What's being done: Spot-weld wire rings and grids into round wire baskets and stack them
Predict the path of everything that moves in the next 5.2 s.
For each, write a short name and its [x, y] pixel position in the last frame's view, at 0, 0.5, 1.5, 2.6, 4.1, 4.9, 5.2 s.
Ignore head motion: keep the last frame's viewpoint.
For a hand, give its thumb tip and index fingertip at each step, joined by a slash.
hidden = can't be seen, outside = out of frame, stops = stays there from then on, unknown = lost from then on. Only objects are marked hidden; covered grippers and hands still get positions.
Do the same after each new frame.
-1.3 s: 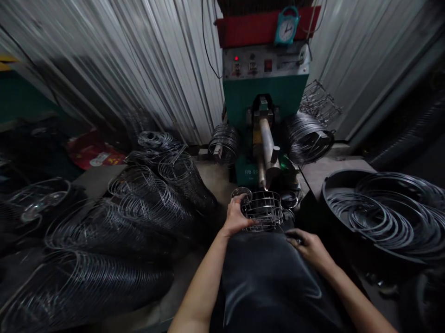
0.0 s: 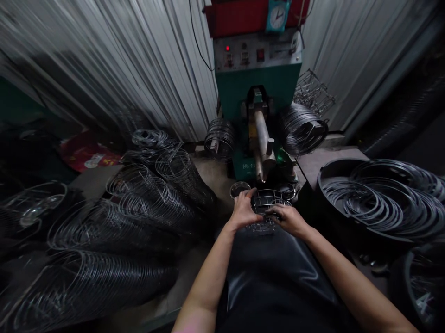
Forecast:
round wire basket: [266, 209] [262, 199] [261, 195] hidden [266, 205] [262, 196] [260, 194]
left hand: [264, 219]/[257, 189] [259, 206]/[257, 189] [263, 194]/[258, 179] unknown
right hand: [270, 215]/[264, 213] [268, 204]/[262, 202] [269, 191]/[261, 189] [288, 213]/[286, 211] [270, 212]/[263, 211] [268, 196]/[262, 196] [268, 191]/[261, 189]

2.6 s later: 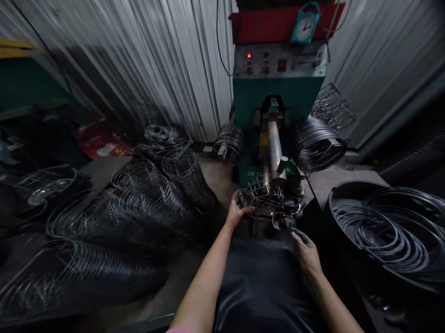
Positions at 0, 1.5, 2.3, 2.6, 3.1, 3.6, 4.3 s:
round wire basket: hidden [269, 222] [266, 213] [264, 209] [265, 199] [270, 211] [270, 214]
right hand: [292, 235]/[290, 231] [274, 233]/[265, 229] [272, 214]/[266, 212] [273, 208]/[266, 204] [289, 245]/[284, 239] [290, 257]/[287, 256] [292, 201]/[287, 199]

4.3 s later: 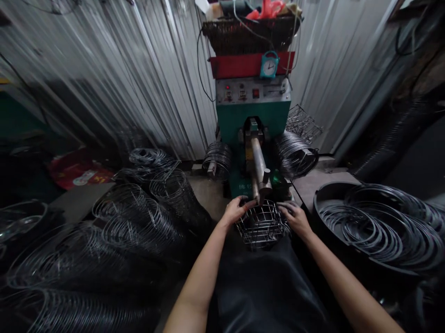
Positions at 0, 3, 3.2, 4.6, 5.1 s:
round wire basket: [262, 223] [168, 187] stops
round wire basket: hidden hidden [246, 251] [260, 280] [261, 275]
left hand: [254, 204]/[248, 199] [166, 214]/[169, 204] [200, 260]/[210, 235] [250, 275]/[236, 254] [233, 187]/[221, 178]

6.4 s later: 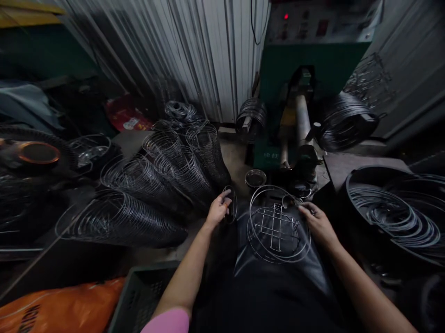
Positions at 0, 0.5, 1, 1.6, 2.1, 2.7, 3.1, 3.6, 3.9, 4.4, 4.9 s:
large wire ring: [280, 224] [276, 234] [276, 233] [275, 235] [275, 234] [276, 233] [276, 233] [275, 234] [275, 234] [275, 234] hidden
wire ring with crossbar: [229, 203] [239, 213] [246, 213] [246, 213] [246, 213] [246, 213] [246, 213] [236, 198] [273, 200] [282, 220] [277, 231]
left hand: [231, 200]/[230, 190] [249, 215]/[249, 209] [256, 220]/[258, 213] [258, 253]/[255, 213] [253, 243]/[254, 216] [257, 222]/[260, 212] [255, 240]/[259, 214] [239, 197]/[231, 186] [249, 191]/[251, 188] [265, 203]/[264, 199] [262, 220]/[262, 210]
right hand: [300, 205]/[299, 208] [299, 225]/[297, 223] [297, 225]/[292, 221] [294, 241]/[293, 226] [302, 235]/[298, 229] [299, 232]/[296, 224] [297, 236]/[296, 227] [313, 231]/[309, 225] [297, 222]/[293, 213] [307, 221]/[303, 211] [302, 230]/[297, 220]

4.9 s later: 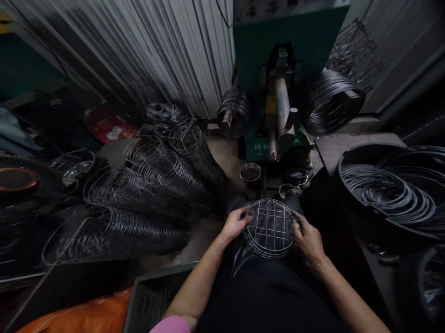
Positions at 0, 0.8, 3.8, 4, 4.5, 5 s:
round wire basket: [269, 228] [269, 229] [279, 242] [277, 245] [272, 251] [267, 222]
left hand: [253, 217]/[254, 206] [259, 234]/[251, 210] [275, 231]/[281, 206] [270, 240]/[282, 207] [285, 243]/[270, 213] [266, 228]/[259, 198]
right hand: [295, 222]/[290, 211] [292, 223]/[288, 212] [317, 215]/[314, 205] [306, 216]/[306, 210] [332, 212]/[332, 211] [310, 225]/[310, 223]

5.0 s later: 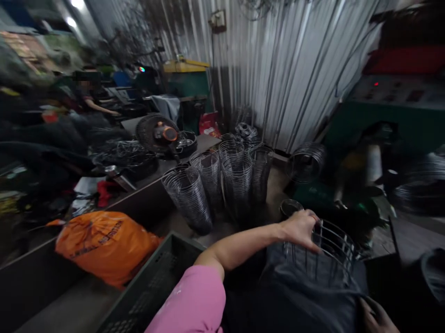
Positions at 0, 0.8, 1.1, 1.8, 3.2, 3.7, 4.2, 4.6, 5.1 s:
round wire basket: [321, 252] [333, 239] [336, 238] [332, 226] [334, 217] [335, 215] [329, 213] [324, 223] [330, 233]
left hand: [321, 255]/[320, 228] [326, 248]/[332, 227] [327, 245]/[332, 223] [325, 232]/[331, 217] [335, 219]/[340, 203] [338, 213]/[338, 197] [319, 216]/[309, 194] [311, 221]/[305, 202] [318, 236]/[312, 208]
right hand: [360, 299]/[359, 298] [340, 247]/[331, 242] [337, 249]/[332, 241] [335, 233]/[329, 230] [346, 220]/[343, 215] [356, 213]/[352, 216] [356, 262]/[356, 260] [382, 266]/[379, 266] [366, 281]/[361, 277]

